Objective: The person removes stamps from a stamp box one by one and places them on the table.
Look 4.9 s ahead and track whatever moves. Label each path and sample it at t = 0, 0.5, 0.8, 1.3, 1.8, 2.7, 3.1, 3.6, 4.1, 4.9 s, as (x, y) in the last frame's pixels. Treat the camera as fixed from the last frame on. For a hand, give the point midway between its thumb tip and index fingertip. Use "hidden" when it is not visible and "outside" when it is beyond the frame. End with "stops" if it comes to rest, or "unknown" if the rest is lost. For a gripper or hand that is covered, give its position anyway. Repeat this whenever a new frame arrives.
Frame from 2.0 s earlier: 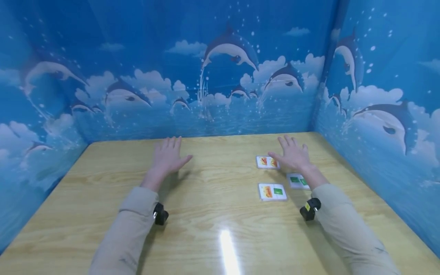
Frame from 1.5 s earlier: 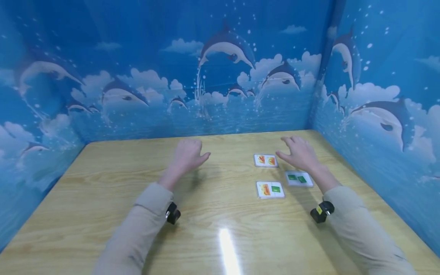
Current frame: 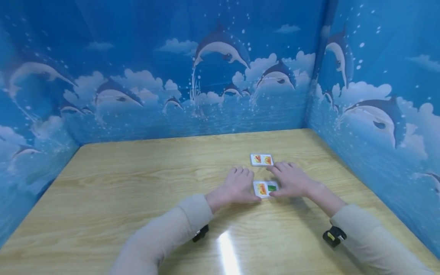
right hand: (268, 181) (268, 186) (268, 187) (267, 189) (267, 190) (266, 189) (266, 189) (266, 189) (264, 189) (271, 186)

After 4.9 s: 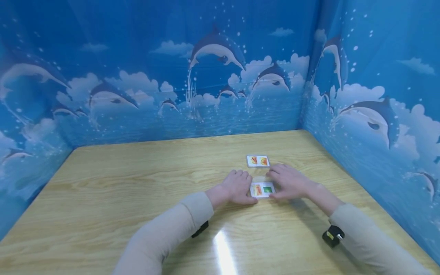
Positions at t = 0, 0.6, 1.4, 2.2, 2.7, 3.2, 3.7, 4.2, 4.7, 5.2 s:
right hand: (267, 187) (273, 199) (268, 216) (268, 181) (271, 176) (268, 181) (266, 186) stops

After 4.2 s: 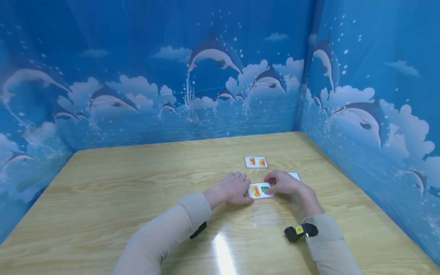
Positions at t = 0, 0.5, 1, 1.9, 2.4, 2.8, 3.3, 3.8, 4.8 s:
green stamp: (265, 189) (265, 186) (266, 185) (267, 184) (265, 176) (262, 176) stops
right hand: (263, 187) (263, 186) (264, 185) (268, 181) (269, 175) (264, 173) (263, 176) (263, 177) (259, 178)

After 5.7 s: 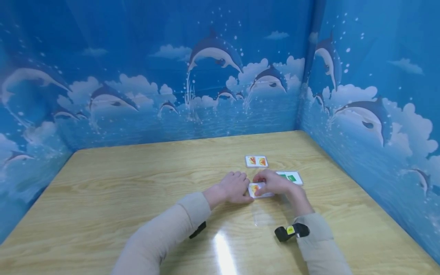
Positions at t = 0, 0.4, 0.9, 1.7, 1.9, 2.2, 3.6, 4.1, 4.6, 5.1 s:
orange and yellow stamp: (256, 189) (256, 190) (256, 189) (256, 186) (257, 187) (257, 187) (253, 173) (250, 175) stops
right hand: (253, 188) (253, 189) (253, 189) (256, 186) (258, 185) (260, 184) (258, 170) (254, 174) stops

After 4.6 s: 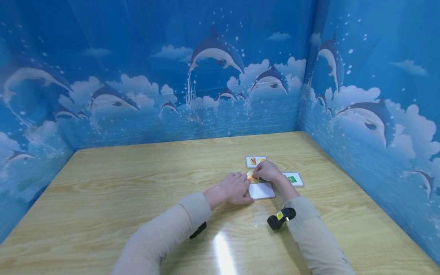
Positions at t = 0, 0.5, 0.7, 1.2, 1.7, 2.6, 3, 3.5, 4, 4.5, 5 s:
left hand: (250, 194) (250, 194) (250, 194) (250, 189) (252, 189) (255, 206) (258, 214) (259, 218) (259, 215) (255, 199) (253, 193)
right hand: (253, 176) (253, 176) (253, 176) (256, 172) (258, 167) (265, 184) (271, 203) (272, 213) (273, 212) (268, 196) (266, 190)

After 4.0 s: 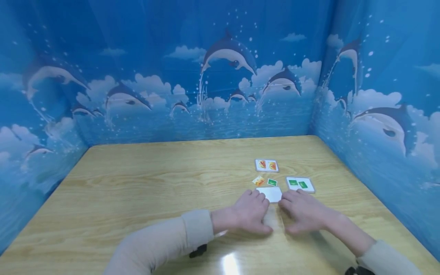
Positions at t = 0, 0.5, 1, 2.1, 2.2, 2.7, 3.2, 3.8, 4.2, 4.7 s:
left hand: (268, 220) (264, 204) (262, 197) stops
right hand: (283, 218) (278, 201) (275, 195) stops

